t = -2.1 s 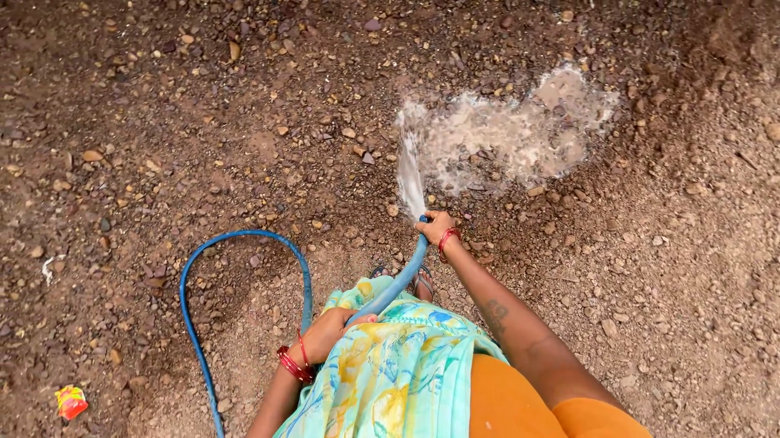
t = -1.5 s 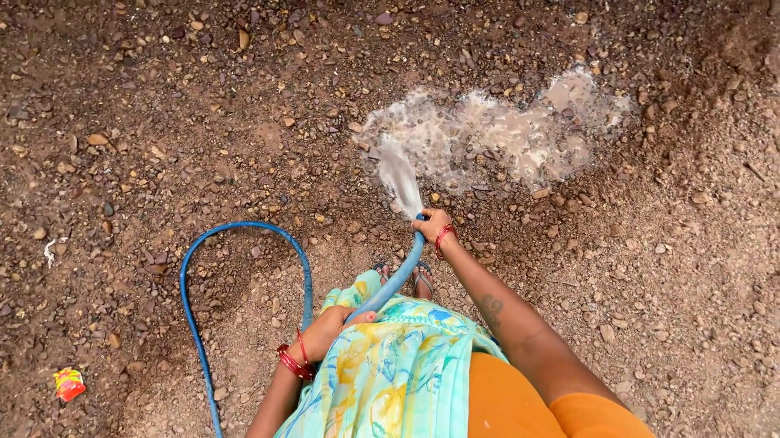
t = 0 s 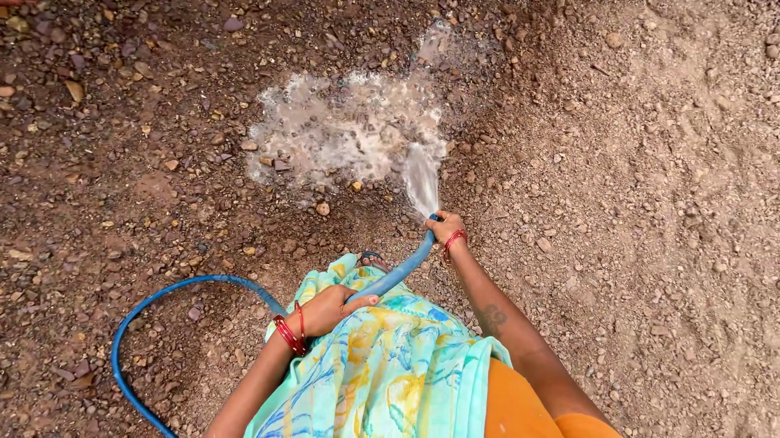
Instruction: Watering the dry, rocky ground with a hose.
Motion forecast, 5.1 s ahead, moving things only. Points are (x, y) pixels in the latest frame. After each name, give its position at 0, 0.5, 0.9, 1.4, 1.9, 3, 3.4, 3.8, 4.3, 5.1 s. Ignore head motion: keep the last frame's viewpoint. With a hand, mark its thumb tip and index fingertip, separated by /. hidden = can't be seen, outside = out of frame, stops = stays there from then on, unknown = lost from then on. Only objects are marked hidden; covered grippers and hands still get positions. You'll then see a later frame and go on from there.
blue garden hose: (392, 279) (392, 277) (384, 275) (377, 275) (395, 271) (371, 337) (358, 357) (354, 396) (351, 404) outside
left hand: (375, 302)/(350, 316) (374, 305)/(355, 320) (368, 307)/(359, 317) (364, 309)/(357, 321) (372, 297)/(360, 314) (356, 383)/(357, 392) outside/(355, 433) outside outside outside
right hand: (426, 223)/(434, 216) (417, 218)/(426, 208) (400, 210)/(404, 199) (388, 212)/(393, 201) (424, 223)/(430, 217) (351, 272)/(350, 265) (326, 282)/(323, 273) (306, 318)/(301, 307) (304, 321)/(300, 308) (333, 359)/(332, 345)

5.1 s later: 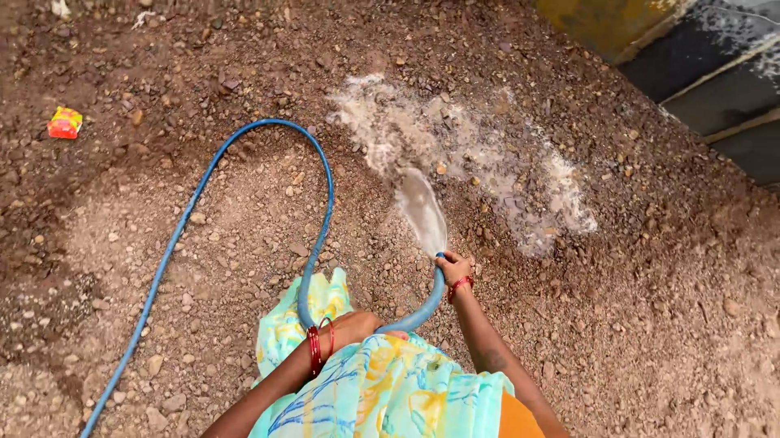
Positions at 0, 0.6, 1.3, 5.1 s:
blue garden hose: (422, 315) (403, 321) (406, 326) (431, 359)
left hand: (399, 339)/(378, 345) (384, 361)/(368, 368) (387, 372)/(367, 379) (395, 358)/(388, 347)
right hand: (437, 258)/(440, 251) (415, 255)/(417, 248) (414, 258)/(418, 247) (502, 338)/(511, 339)

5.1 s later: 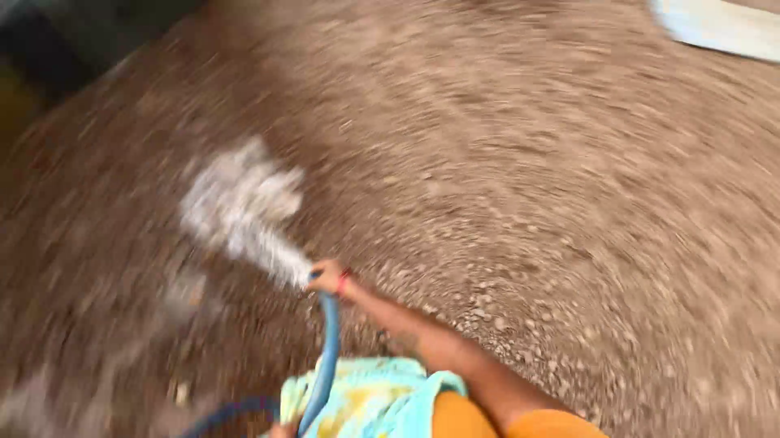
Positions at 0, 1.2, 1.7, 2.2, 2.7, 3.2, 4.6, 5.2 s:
blue garden hose: (325, 371) (296, 426) outside outside (311, 423) (321, 394) (317, 380) (313, 384)
left hand: (322, 426)/(313, 427) outside outside outside outside outside outside outside
right hand: (304, 288)/(306, 276) (241, 376)/(237, 365) (219, 403)/(213, 390) (222, 415)/(215, 400) (284, 361)/(282, 352) (309, 330)/(307, 324) (310, 310)/(309, 302) (308, 316)/(308, 304)

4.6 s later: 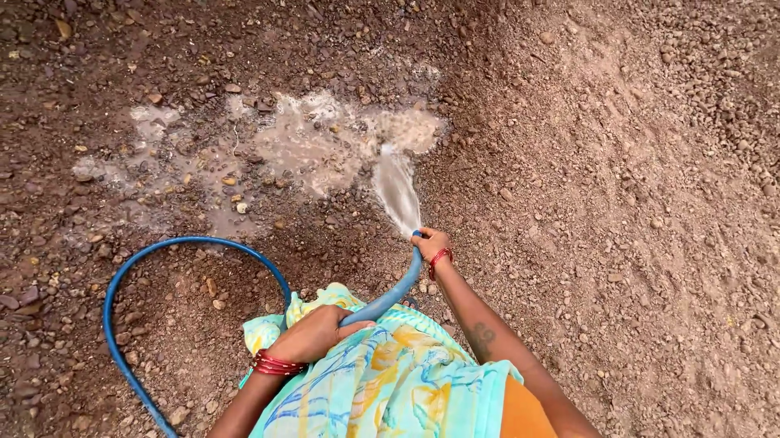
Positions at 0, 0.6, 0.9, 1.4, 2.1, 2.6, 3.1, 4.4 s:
blue garden hose: (396, 293) (393, 293) (396, 293) (399, 297) (403, 302) (404, 303) (413, 304) (402, 304)
right hand: (412, 238)/(414, 231) (409, 240)/(412, 232) (414, 244)/(417, 239) (423, 249)/(424, 246) (432, 250)/(443, 241) (441, 249)/(452, 241) (455, 247)/(469, 239) (428, 254)/(434, 249)

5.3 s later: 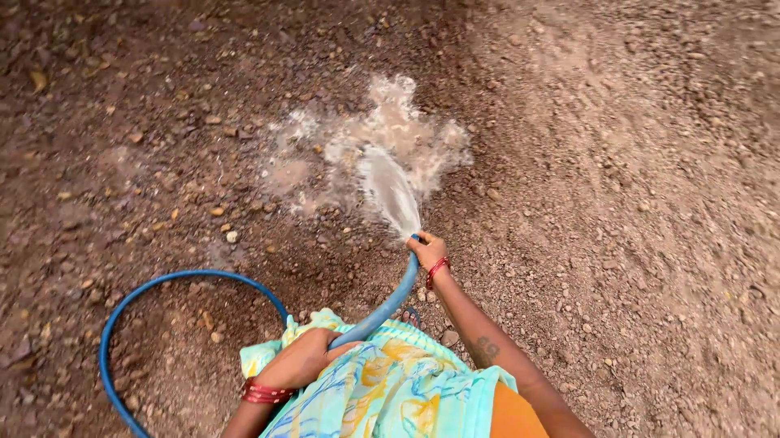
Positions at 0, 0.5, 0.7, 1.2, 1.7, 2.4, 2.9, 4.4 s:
blue garden hose: (390, 305) (387, 318) (387, 318) (419, 313) (426, 319) (424, 322) (426, 322) (435, 320)
left hand: (358, 350)/(349, 352) (349, 336)/(345, 330) (351, 339)/(347, 333) (370, 360)/(364, 356) (374, 371)/(364, 365) (362, 369)/(356, 365) (368, 375)/(362, 366) (377, 376)/(365, 370)
right hand: (408, 241)/(411, 235) (430, 268)/(443, 260) (427, 265)/(445, 256) (461, 237)/(476, 223) (467, 239)/(488, 225) (467, 245)/(489, 231) (466, 239)/(486, 221) (479, 230)/(498, 209)

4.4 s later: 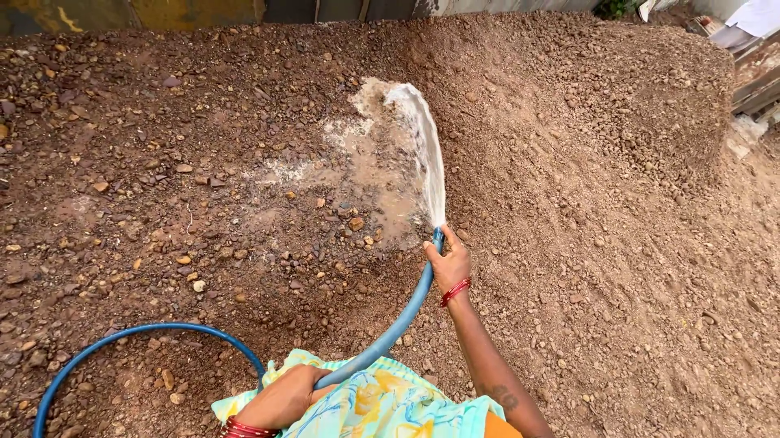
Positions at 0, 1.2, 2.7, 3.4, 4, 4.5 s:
blue garden hose: (396, 330) (400, 324) (412, 302) (421, 290) (418, 289) (412, 293)
left hand: (343, 389)/(332, 390) (343, 388)/(337, 383) (362, 371)/(346, 371) (383, 359)/(367, 361) stops
right hand: (427, 244)/(442, 226) (432, 235)/(451, 213) (449, 203)/(472, 176) (454, 182)/(473, 159) (444, 181)/(460, 157) (429, 183)/(443, 160)

